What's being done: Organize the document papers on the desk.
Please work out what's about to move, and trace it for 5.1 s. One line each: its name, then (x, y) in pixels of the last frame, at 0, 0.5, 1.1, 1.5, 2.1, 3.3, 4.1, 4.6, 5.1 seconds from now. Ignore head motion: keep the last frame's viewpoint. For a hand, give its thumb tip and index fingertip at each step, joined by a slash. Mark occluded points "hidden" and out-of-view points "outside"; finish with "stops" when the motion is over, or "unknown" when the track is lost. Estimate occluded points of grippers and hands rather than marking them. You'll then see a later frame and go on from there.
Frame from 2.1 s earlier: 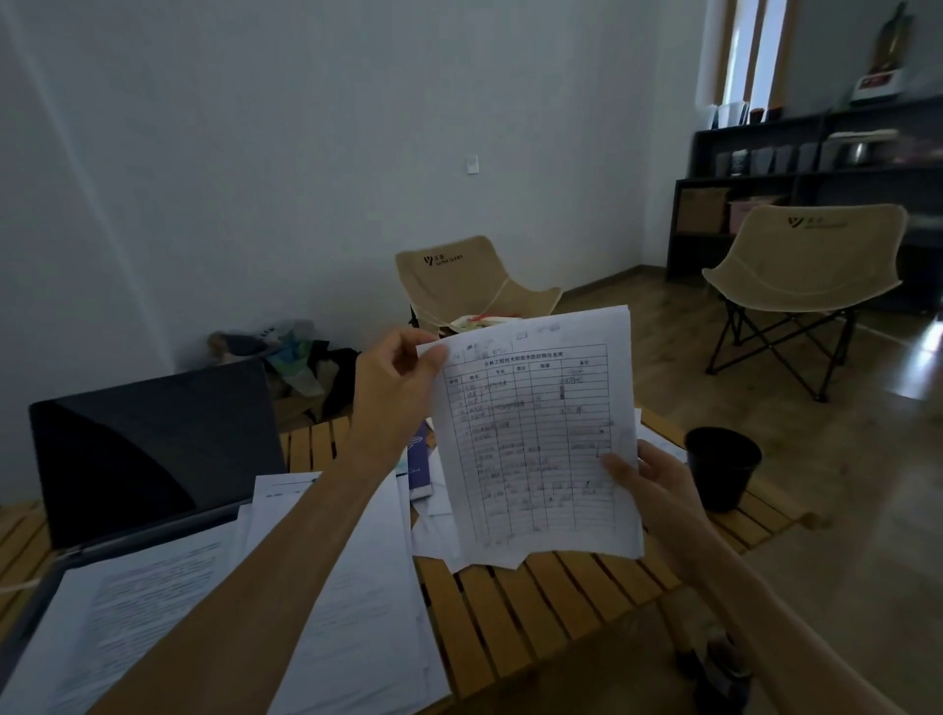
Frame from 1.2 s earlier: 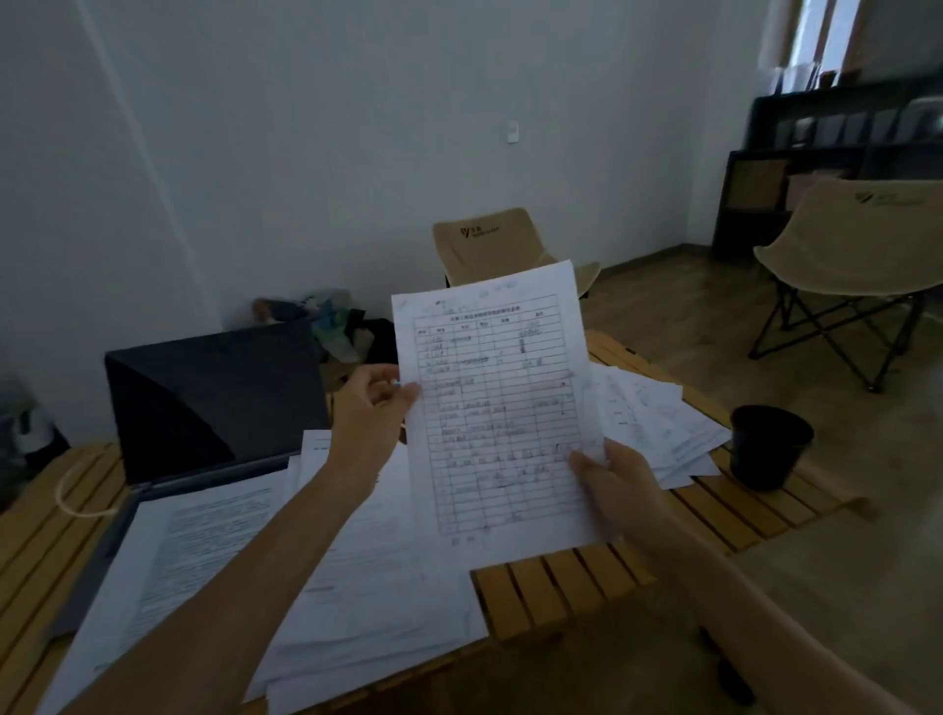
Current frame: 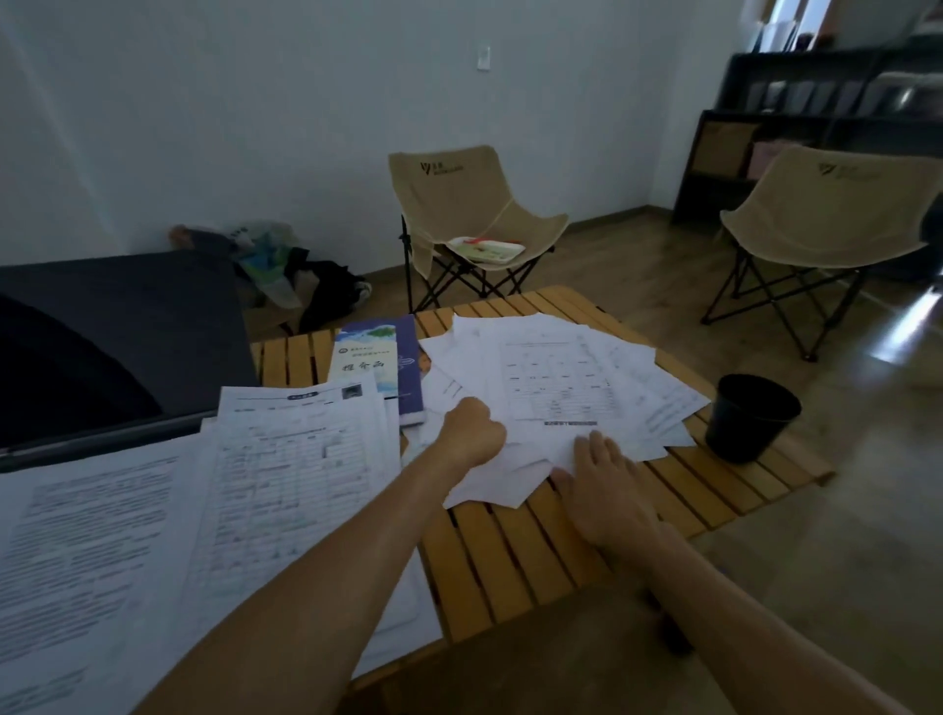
printed registration form: (548, 380) (530, 332) (314, 397) (310, 496) (312, 526) hidden hidden hidden hidden
stack of documents: (376, 604) (376, 604) (376, 604) (376, 604) (335, 553) (386, 421) (389, 414) stops
resume sheet with photo: (299, 400) (299, 400) (299, 400) (299, 400) (276, 414) (357, 220) (364, 233) (155, 165) outside
left hand: (495, 426)/(492, 432) (459, 364)/(461, 359) (245, 213)/(240, 169) (205, 481)/(194, 494) (238, 490)/(235, 483) (291, 397)/(280, 350) (293, 370)/(257, 337) outside outside
right hand: (558, 461)/(586, 433) (597, 454)/(611, 430) (444, 396)/(444, 422) (404, 503)/(419, 497) (397, 521)/(412, 505) (443, 420)/(442, 389) (444, 383)/(451, 353) (450, 411)/(445, 389) (455, 417)/(440, 389)

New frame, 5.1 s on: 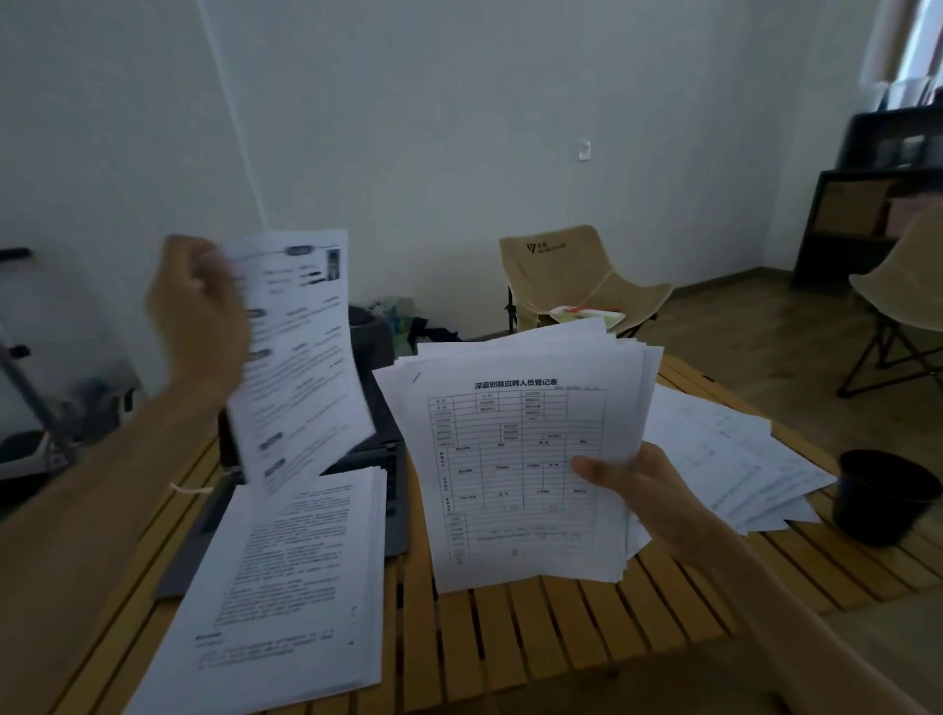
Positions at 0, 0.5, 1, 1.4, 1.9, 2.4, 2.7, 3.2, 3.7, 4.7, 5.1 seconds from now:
stack of documents: (523, 460) (526, 458) (517, 459) (512, 457) (507, 439) (505, 470) (503, 469) (504, 462) (497, 450) (525, 500) (532, 518)
resume sheet with photo: (295, 361) (404, 376) (518, 313) hidden hidden hidden hidden hidden hidden hidden hidden
left hand: (190, 252)/(212, 260) (372, 310)/(382, 316) (435, 354)/(437, 368) (414, 341)/(444, 364) (443, 350)/(421, 323) (443, 390)/(434, 370) (421, 330)/(435, 351) (410, 321)/(406, 358) (411, 309)/(402, 344) (397, 424)/(430, 439) (395, 413)/(409, 440)
right hand: (578, 465)/(564, 442) (579, 453)/(568, 434) (571, 445)/(566, 433) (561, 438)/(569, 416) (561, 432)/(561, 407) (558, 471)/(557, 440) (562, 565)/(546, 533) (553, 548)/(542, 515) (545, 528)/(532, 494) (623, 539)/(609, 516) (608, 562)/(602, 536)

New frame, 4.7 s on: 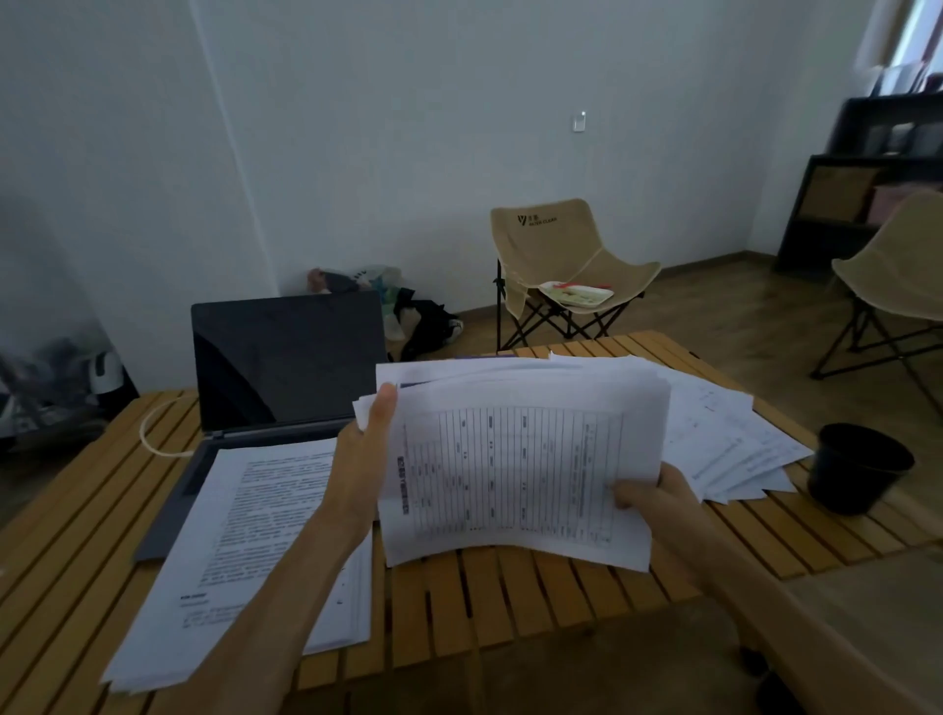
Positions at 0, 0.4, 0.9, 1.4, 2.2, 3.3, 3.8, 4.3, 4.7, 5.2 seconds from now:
stack of documents: (519, 464) (522, 482) (516, 478) (512, 467) (236, 495) (304, 504) stops
mostly blank letterhead sheet: (700, 413) (700, 413) (700, 413) (700, 413) (700, 413) (700, 413) (692, 392) (633, 367) (568, 372) (545, 520)
left hand: (391, 385)/(423, 403) (388, 375)/(400, 404) (372, 368)/(397, 401) (409, 441)/(399, 452) (257, 377)/(275, 359) (584, 462)/(585, 423) (585, 482)/(596, 481) (517, 395)/(513, 417) (473, 389)/(473, 399) (498, 519)/(488, 477)
right hand: (611, 504)/(598, 482) (596, 526)/(590, 502) (603, 528)/(590, 507) (588, 517)/(587, 501) (354, 556)/(342, 535) (650, 493)/(682, 477) (737, 479)/(734, 476) (751, 459)/(732, 469) (595, 437)/(613, 398) (579, 512)/(572, 506)

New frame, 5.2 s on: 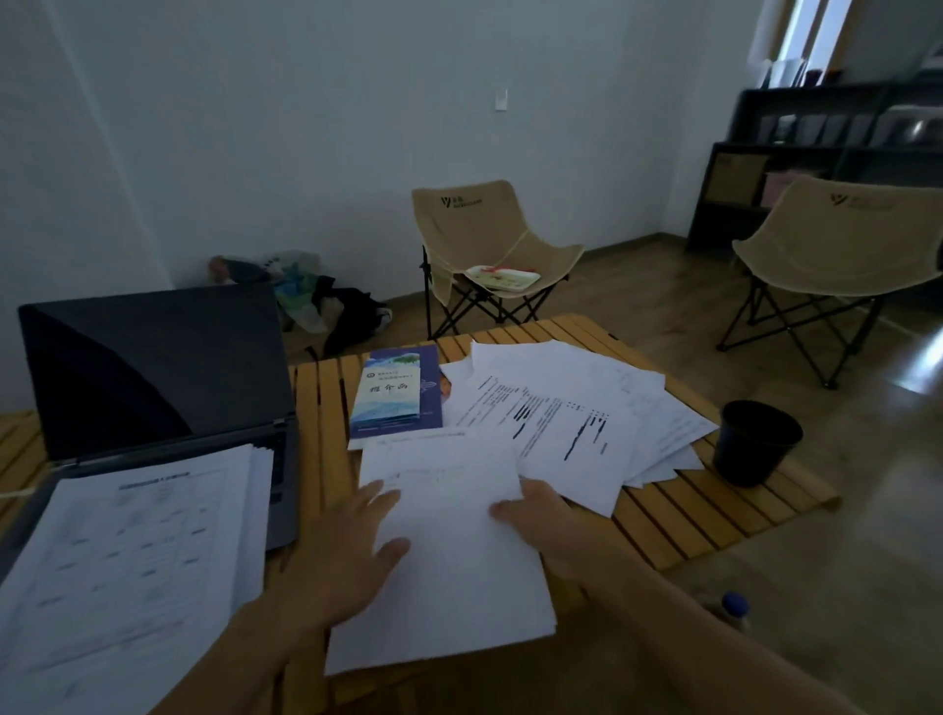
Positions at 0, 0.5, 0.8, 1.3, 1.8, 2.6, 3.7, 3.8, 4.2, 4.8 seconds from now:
mostly blank letterhead sheet: (442, 545) (446, 531) (418, 547) (413, 557) (408, 558) (398, 687) (398, 687) (398, 687) hidden hidden
document with blacked-out lines: (548, 423) (548, 423) (548, 423) (537, 419) (540, 420) (558, 392) (401, 549) (399, 551) (401, 650) (401, 650)
printed registration form: hidden hidden hidden hidden hidden hidden (530, 390) (530, 391) (517, 386) (396, 493)
handwritten notes sheet: hidden hidden hidden hidden hidden hidden hidden hidden (604, 433) (616, 415)
left hand: (408, 535)/(399, 487) (363, 495)/(367, 497) (338, 514)/(331, 527) (334, 516)/(330, 509) (378, 524)/(358, 476) (528, 454)/(525, 425) (349, 485)/(344, 440) (358, 492)/(363, 461) (482, 452)/(438, 384) (361, 437)/(354, 433)
right hand: (497, 515)/(490, 508) (510, 509)/(496, 504) (559, 491)/(616, 474) (577, 478)/(611, 477) (572, 476)/(612, 471) (652, 407)/(640, 390) (576, 415)/(614, 415) (597, 415)/(615, 418) (602, 370)/(598, 365) (587, 461)/(624, 436)

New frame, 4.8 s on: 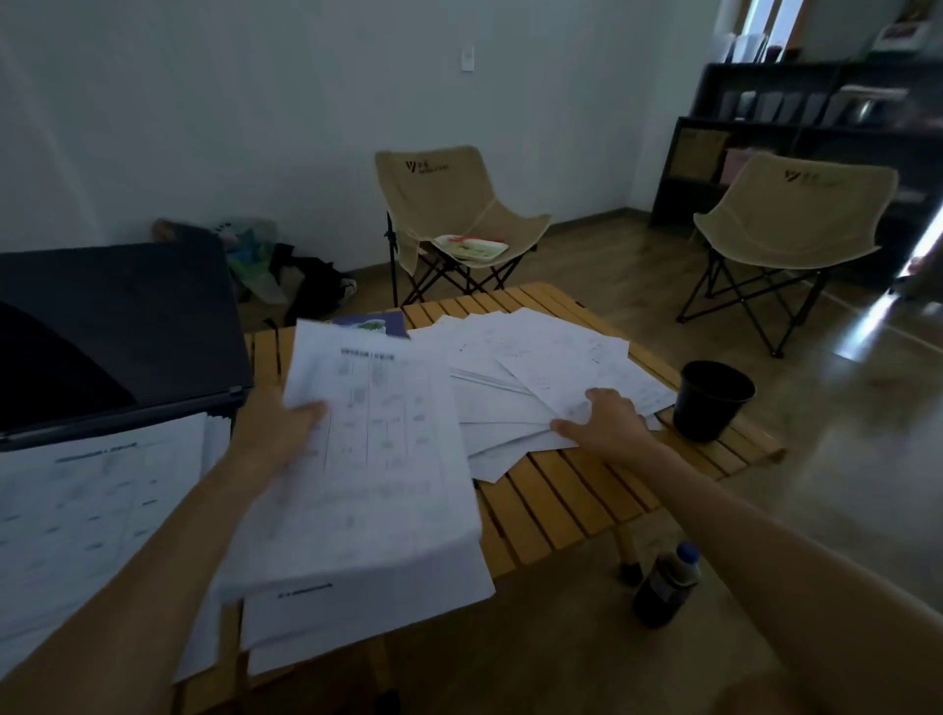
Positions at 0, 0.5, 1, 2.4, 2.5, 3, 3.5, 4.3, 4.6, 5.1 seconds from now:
printed registration form: (361, 457) (355, 505) (318, 496) hidden hidden hidden hidden hidden hidden hidden
handwritten notes sheet: (582, 376) (559, 368) (511, 416) (379, 515) (379, 515) (378, 516) (469, 572) stops
scribbled scratch sheet: hidden (509, 344) (509, 344) (509, 344) (510, 346) (503, 342) (464, 405) (352, 495) (347, 506) (358, 496)
left hand: (323, 401)/(315, 397) (334, 444)/(305, 395) (426, 508)/(434, 488) (420, 466)/(411, 431) (420, 463)/(411, 431) (420, 462)/(409, 427) (271, 388)/(299, 406) (324, 415)/(303, 391) (409, 458)/(384, 413) (394, 465)/(378, 420)
right hand: (553, 422)/(589, 398) (587, 428)/(579, 421) (583, 406)/(577, 399) (564, 391)/(576, 397) (578, 384)/(607, 378) (590, 373)/(588, 371) (562, 412)/(550, 418) (472, 400)/(453, 402) (423, 380)/(407, 373) (560, 382)/(615, 381)

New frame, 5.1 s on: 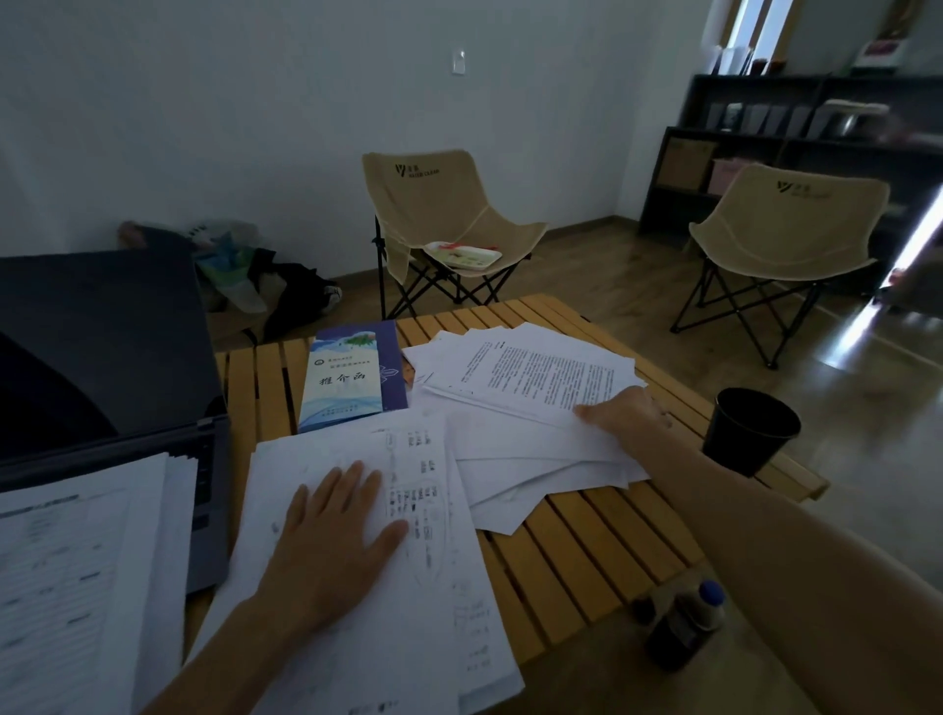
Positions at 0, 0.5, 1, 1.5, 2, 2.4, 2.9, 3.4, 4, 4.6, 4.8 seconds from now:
scribbled scratch sheet: (354, 568) (351, 569) (329, 647) (329, 647) (329, 647) (329, 647) (329, 647) (329, 647) hidden hidden hidden
printed text sheet: (538, 376) (522, 315) (461, 507) (471, 513) (502, 505) (503, 493) (522, 457) (526, 458) (530, 460) (527, 444) (549, 380)
printed registration form: hidden hidden (540, 364) (551, 394) (555, 388) (538, 379) (525, 252) (399, 397) (363, 580) (378, 578) (376, 574)
left hand: (397, 524)/(373, 458) (395, 502)/(368, 463) (357, 525)/(364, 513) (343, 518)/(341, 534) (376, 534)/(370, 560) (380, 500)/(379, 519) (436, 382)/(348, 295) (269, 417)/(256, 370) (259, 588)/(244, 544) (353, 585)/(366, 525) (351, 586)/(368, 529)
right hand: (574, 408)/(633, 407) (611, 374)/(602, 364) (560, 435)/(565, 439) (591, 458)/(581, 461) (642, 420)/(643, 429) (620, 358)/(626, 377) (611, 156)/(615, 186) (510, 377)/(485, 331) (574, 489)/(577, 494) (519, 501)/(516, 497) (624, 422)/(609, 423)

